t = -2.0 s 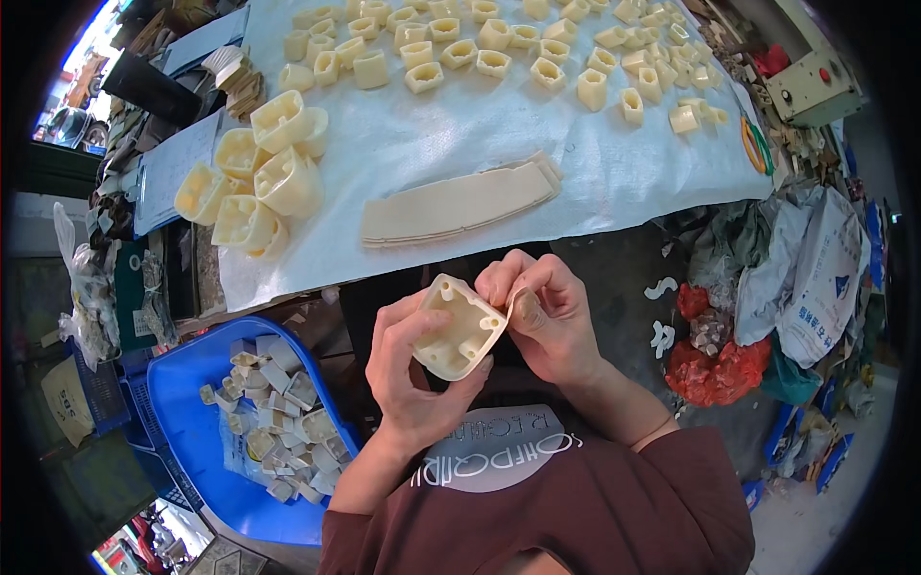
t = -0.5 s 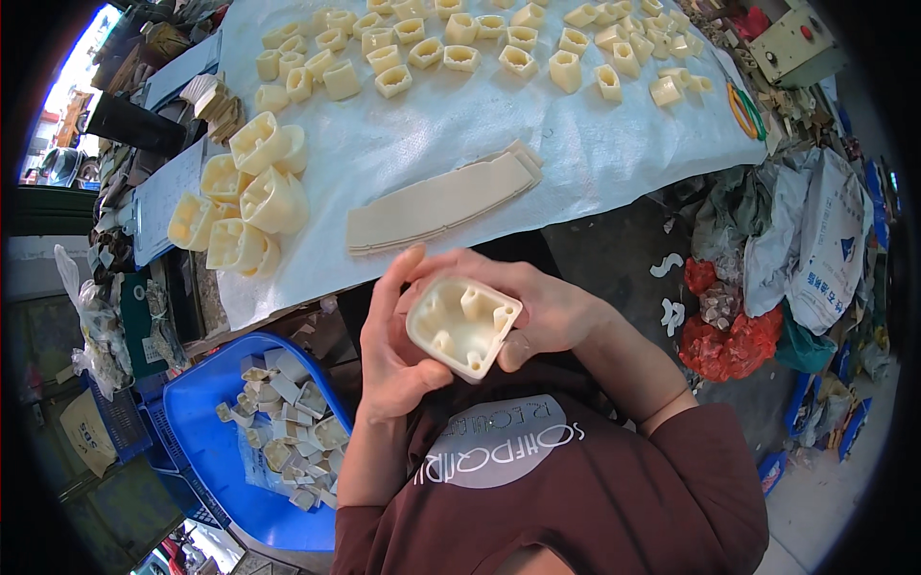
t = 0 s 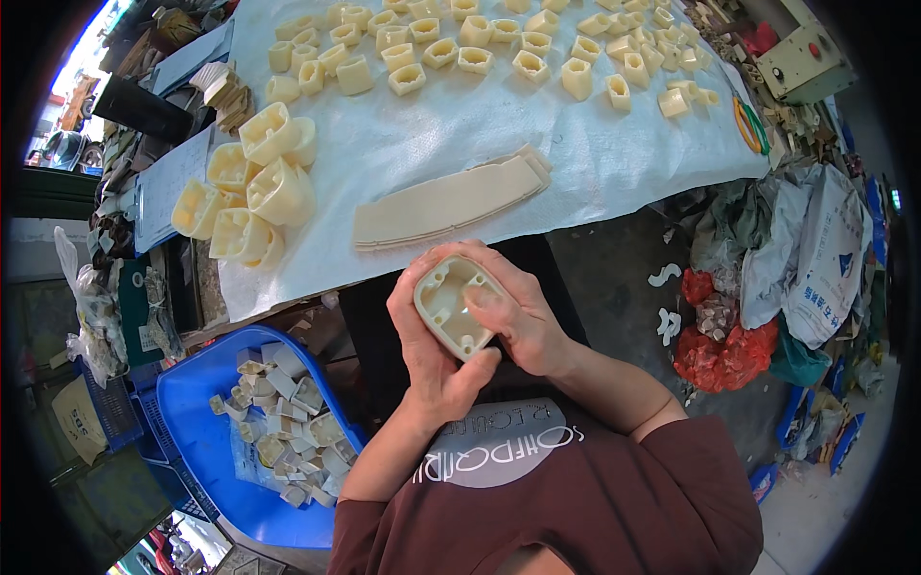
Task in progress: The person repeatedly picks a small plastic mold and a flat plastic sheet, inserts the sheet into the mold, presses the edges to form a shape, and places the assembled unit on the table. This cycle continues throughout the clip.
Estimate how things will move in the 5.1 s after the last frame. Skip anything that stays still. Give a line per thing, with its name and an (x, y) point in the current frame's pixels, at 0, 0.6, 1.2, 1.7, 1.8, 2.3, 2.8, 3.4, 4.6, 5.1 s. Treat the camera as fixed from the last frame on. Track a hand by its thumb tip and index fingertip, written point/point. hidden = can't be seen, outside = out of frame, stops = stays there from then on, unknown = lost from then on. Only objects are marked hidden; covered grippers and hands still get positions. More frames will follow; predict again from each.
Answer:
cream plastic mold: (460, 305) (446, 303) (440, 339) (461, 338) (462, 343) (432, 319) (436, 310) (452, 283) (464, 341) (442, 309)
beige sheet strip: hidden hidden hidden hidden hidden (423, 279) (409, 283) hidden (477, 354) (441, 285)
left hand: (490, 347)/(414, 260) (393, 336)/(419, 251) (393, 301)/(434, 253) (374, 308)/(431, 251) (407, 294)/(434, 250) (400, 300)/(404, 248) (327, 311)/(405, 242) (453, 309)/(432, 237) (466, 345)/(471, 281) (429, 300)/(427, 272)
right hand: (470, 306)/(435, 256) (455, 371)/(444, 253) (456, 395)/(428, 296) (451, 271)/(431, 298) (448, 302)/(438, 309) (479, 313)/(426, 262) (442, 357)/(420, 279) (458, 329)/(459, 236) (452, 319)/(444, 313) (465, 316)/(445, 262)

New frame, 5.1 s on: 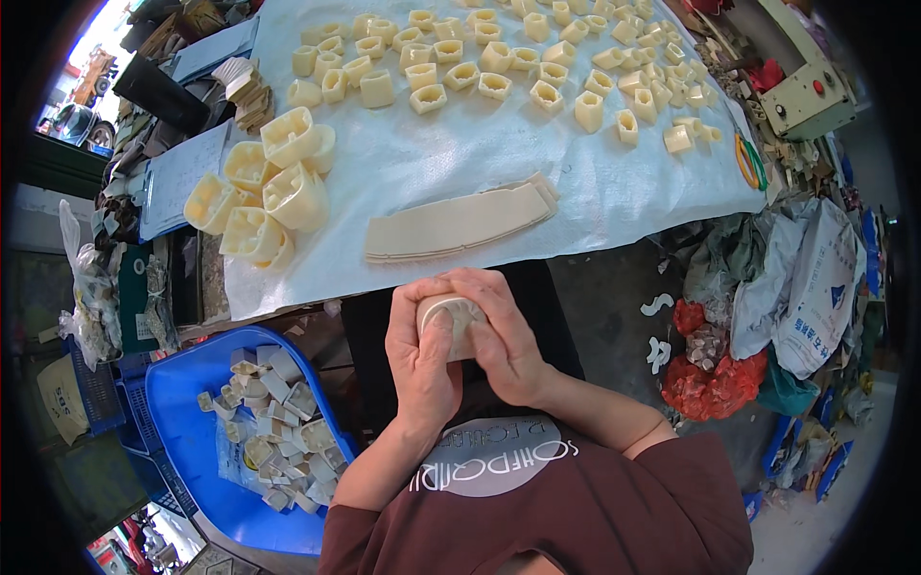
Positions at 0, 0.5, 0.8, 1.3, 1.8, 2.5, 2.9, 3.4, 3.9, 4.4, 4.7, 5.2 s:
cream plastic mold: (450, 325) (362, 360) (241, 428) hidden hidden hidden hidden hidden hidden hidden hidden hidden
beige sheet strip: (450, 302) (366, 362) (241, 428) hidden hidden hidden hidden hidden hidden hidden hidden hidden
cream plastic mold: (289, 137) (289, 137) (289, 137) (289, 137) (289, 137) (289, 137) (289, 137) (287, 143) (283, 104) (432, 256) (410, 298) (421, 337)
beige sheet strip: (460, 221) (460, 221) (460, 221) (466, 221) (466, 218) (443, 199) (658, 161) (687, 209) (635, 275) (521, 327) (508, 335) (487, 348)
left hand: (439, 315)/(437, 288) (384, 357)/(307, 313) (256, 426)/(224, 416) (307, 351)/(286, 330) (406, 305)/(408, 282) (434, 294)/(435, 255) (439, 273)/(437, 228) (294, 169)/(300, 128) (310, 132)/(282, 97) (452, 303)/(416, 227) (417, 307)/(371, 269) (432, 355)/(420, 313)
right hand: (470, 333)/(457, 280) (462, 289)/(457, 248) (446, 257)/(445, 236) (446, 229)/(437, 222) (434, 247)/(432, 237) (454, 196)/(452, 196) (686, 129)/(670, 121) (718, 212)/(714, 174) (653, 242)/(656, 230) (513, 327)/(518, 304) (513, 340)/(504, 309) (480, 346)/(477, 331)

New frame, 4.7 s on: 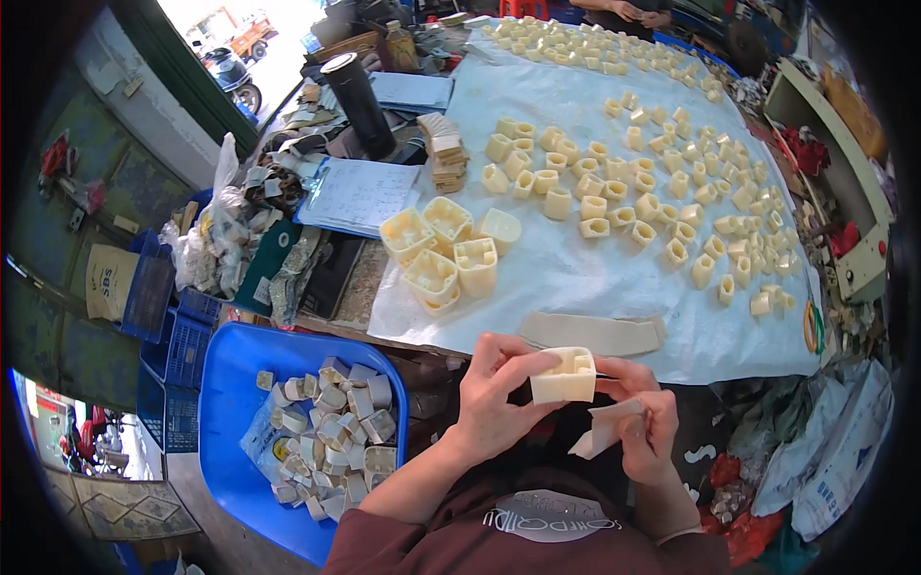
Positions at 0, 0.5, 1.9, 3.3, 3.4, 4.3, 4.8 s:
cream plastic mold: (563, 375) (540, 409) (539, 408) (562, 426) (563, 423) (564, 419) (570, 432)
beige sheet strip: (610, 424) (588, 429) (586, 406) (617, 396) (619, 396) (620, 397) (614, 407)
left hand: (552, 385)/(547, 346) (540, 426)/(552, 390) (556, 432)/(553, 407) (557, 473)/(550, 445) (562, 471)/(552, 441) (571, 463)/(557, 419) (566, 470)/(564, 428)
right hand: (630, 420)/(627, 400) (590, 425)/(593, 414) (575, 425)/(608, 387) (600, 409)/(582, 388) (598, 408)/(582, 389) (597, 406)/(589, 394) (614, 417)/(610, 408)

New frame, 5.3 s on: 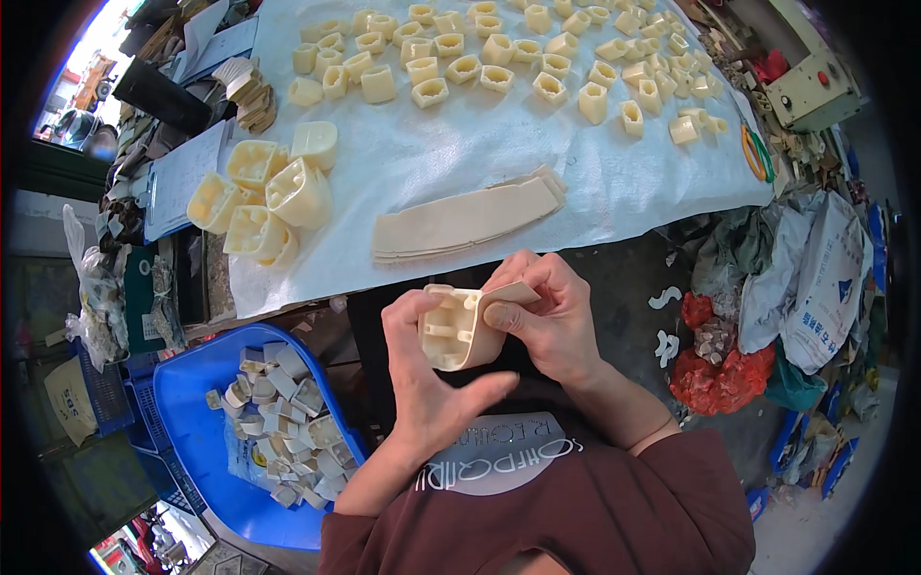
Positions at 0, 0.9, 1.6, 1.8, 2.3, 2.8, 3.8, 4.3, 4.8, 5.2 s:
cream plastic mold: (458, 328) (466, 347) (479, 353) (468, 321) (449, 320) (447, 328) (469, 357) (444, 326) (473, 335) (447, 318)
beige sheet strip: (492, 319) (477, 318) hidden hidden hidden hidden hidden hidden (450, 323) (440, 277)
left hand: (503, 366)/(440, 303) (492, 354)/(461, 302) (482, 397)/(455, 277) (486, 403)/(423, 261) (455, 357)/(423, 268) (424, 337)/(436, 264) (414, 302)/(436, 258) (416, 307)/(416, 257) (484, 349)/(448, 269) (397, 316)/(420, 245)
right hand: (491, 311)/(503, 301) (490, 362)/(484, 280) (503, 380)/(443, 283) (484, 361)/(441, 278) (467, 342)/(443, 273) (450, 385)/(440, 280) (458, 311)/(446, 315) (495, 324)/(443, 274) (479, 294)/(462, 284) (481, 333)/(450, 270)

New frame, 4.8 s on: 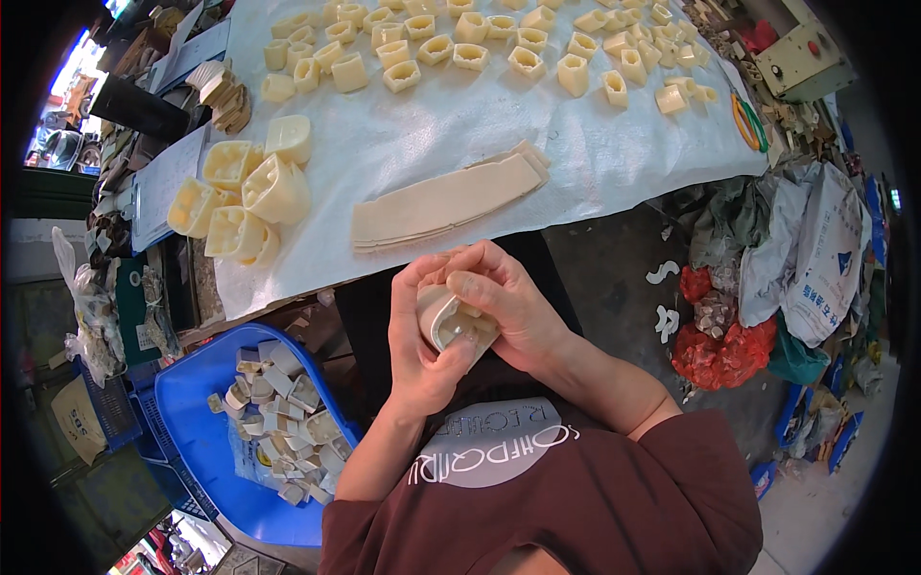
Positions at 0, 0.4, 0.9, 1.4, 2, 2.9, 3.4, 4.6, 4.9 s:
cream plastic mold: (458, 322) (428, 306) (446, 261) (441, 288) (459, 337) (450, 316) (425, 313) hidden hidden
beige sheet strip: (433, 310) (418, 264) (451, 302) (456, 303) (461, 304) (441, 293) (425, 313) hidden hidden
left hand: (470, 336)/(428, 255) (373, 307)/(399, 232) (403, 312)/(392, 233) (404, 302)/(421, 243) (461, 358)/(456, 268) (446, 310)/(442, 271) (460, 328)/(384, 253) (303, 330)/(288, 313) (396, 284)/(395, 263)
right hand: (460, 278)/(443, 270) (462, 320)/(430, 256) (447, 318)/(446, 216) (463, 304)/(437, 241) (488, 284)/(442, 271) (467, 314)/(433, 269) (477, 318)/(423, 259) (439, 213)/(426, 209) (439, 219)/(423, 209)

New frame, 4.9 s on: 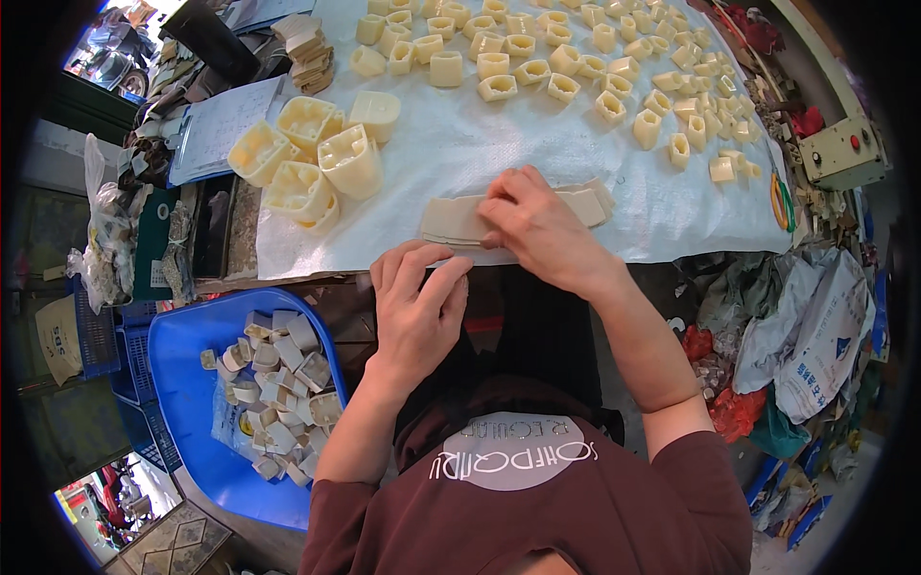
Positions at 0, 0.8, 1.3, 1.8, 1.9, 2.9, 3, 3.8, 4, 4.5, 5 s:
cream plastic mold: (259, 152) (259, 152) (259, 152) (250, 154) (245, 158) (471, 328) (472, 327) (475, 325) (470, 324) (469, 322) (474, 344)
beige sheet strip: (514, 214) (620, 166) (695, 234) (659, 256) (659, 256) (516, 347) (519, 345) (533, 331) (530, 323) (520, 315) (538, 303)
left hand: (453, 282)/(462, 262) (488, 267)/(498, 232) (302, 193)/(286, 154) (265, 167)/(233, 146) (253, 162)/(214, 149) (478, 356)/(484, 310) (479, 356)/(485, 310) (508, 356)/(491, 313) (501, 349)/(486, 315) (496, 365)/(481, 327) (481, 405)/(469, 368)
right hand: (506, 231)/(495, 218) (638, 153)/(627, 144) (737, 216)/(737, 185) (683, 228)/(681, 224) (676, 227)/(678, 225) (504, 352)/(514, 336) (504, 352)/(513, 336) (510, 338)/(535, 306) (521, 336)/(549, 283) (483, 400)/(468, 317) (537, 311)/(516, 290)

